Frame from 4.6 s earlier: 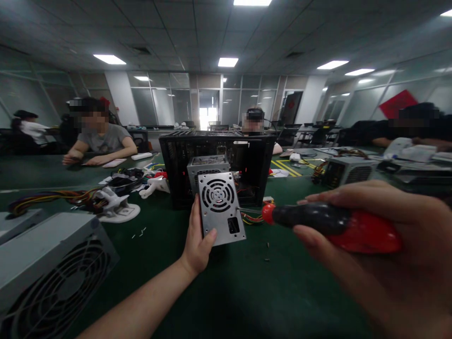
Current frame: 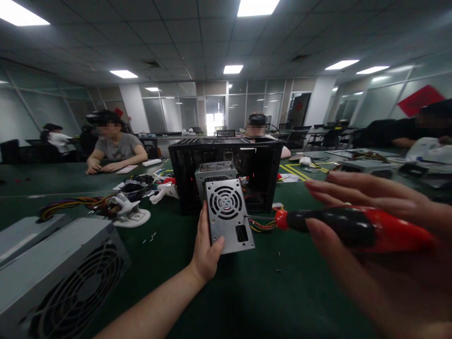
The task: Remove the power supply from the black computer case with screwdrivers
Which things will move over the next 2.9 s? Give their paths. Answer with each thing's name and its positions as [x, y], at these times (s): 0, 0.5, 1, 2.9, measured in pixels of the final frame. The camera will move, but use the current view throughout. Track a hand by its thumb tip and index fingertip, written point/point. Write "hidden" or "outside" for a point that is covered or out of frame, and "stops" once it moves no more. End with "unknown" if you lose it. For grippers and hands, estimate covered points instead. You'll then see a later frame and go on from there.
red and black screwdriver: [325, 223] hidden hidden [318, 231]

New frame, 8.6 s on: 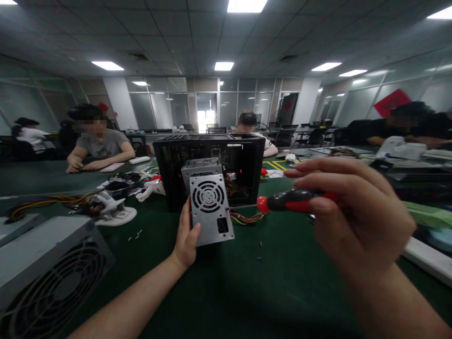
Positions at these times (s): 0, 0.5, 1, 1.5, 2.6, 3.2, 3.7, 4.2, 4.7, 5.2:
red and black screwdriver: [287, 201] [286, 204] [286, 188] [289, 196] [290, 194] [286, 192] [288, 197] [287, 195] [284, 201] [288, 191]
right hand: [301, 197]/[293, 185] [299, 191]/[301, 174] [303, 191]/[285, 175] [313, 179]/[306, 173] [317, 194]/[310, 171] [305, 197]/[306, 152] [294, 181]/[309, 170] [289, 204]/[299, 179] [292, 203]/[296, 192] [292, 189]/[300, 171]

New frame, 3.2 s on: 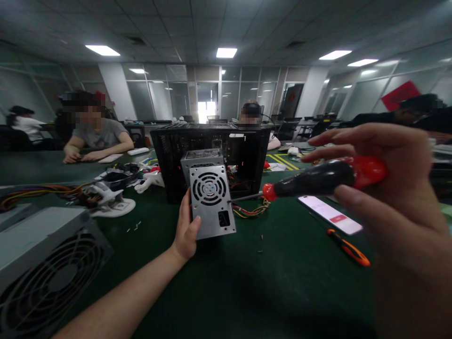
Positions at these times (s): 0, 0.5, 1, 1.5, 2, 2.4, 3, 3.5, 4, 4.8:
red and black screwdriver: [300, 184] [302, 189] [301, 187] [300, 193] [301, 182] [299, 181] [298, 189] [298, 178] [303, 191] [305, 195]
right hand: [323, 189]/[329, 136] [310, 171]/[330, 158] [304, 197]/[316, 169] [308, 196]/[317, 183] [308, 180]/[315, 160] [330, 167]/[326, 157] [329, 200]/[323, 154] [303, 168]/[319, 149] [336, 202]/[324, 166] [334, 214]/[332, 175]

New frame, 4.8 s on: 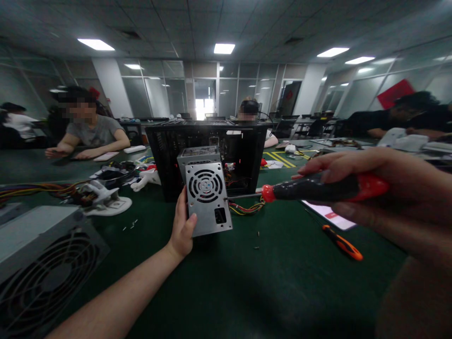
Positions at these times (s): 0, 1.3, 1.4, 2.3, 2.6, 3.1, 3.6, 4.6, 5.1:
red and black screwdriver: [300, 190] [297, 178] [295, 175] [297, 171] [298, 184] [292, 176] [300, 179] [299, 177] [298, 176]
right hand: [327, 209]/[327, 171] [326, 155]/[316, 151] [331, 161]/[315, 147] [320, 159]/[313, 145] [335, 201]/[318, 162] [332, 154]/[307, 149] [312, 186]/[307, 161] [306, 156]/[311, 156] [332, 188]/[318, 165]

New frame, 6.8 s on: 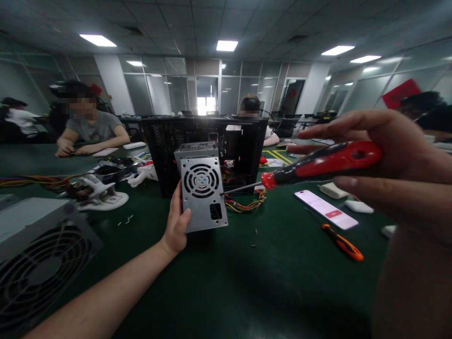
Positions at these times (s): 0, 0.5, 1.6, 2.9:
right hand: [325, 185]/[320, 134] [316, 127]/[315, 124] [349, 123]/[319, 149] [314, 177]/[310, 144]

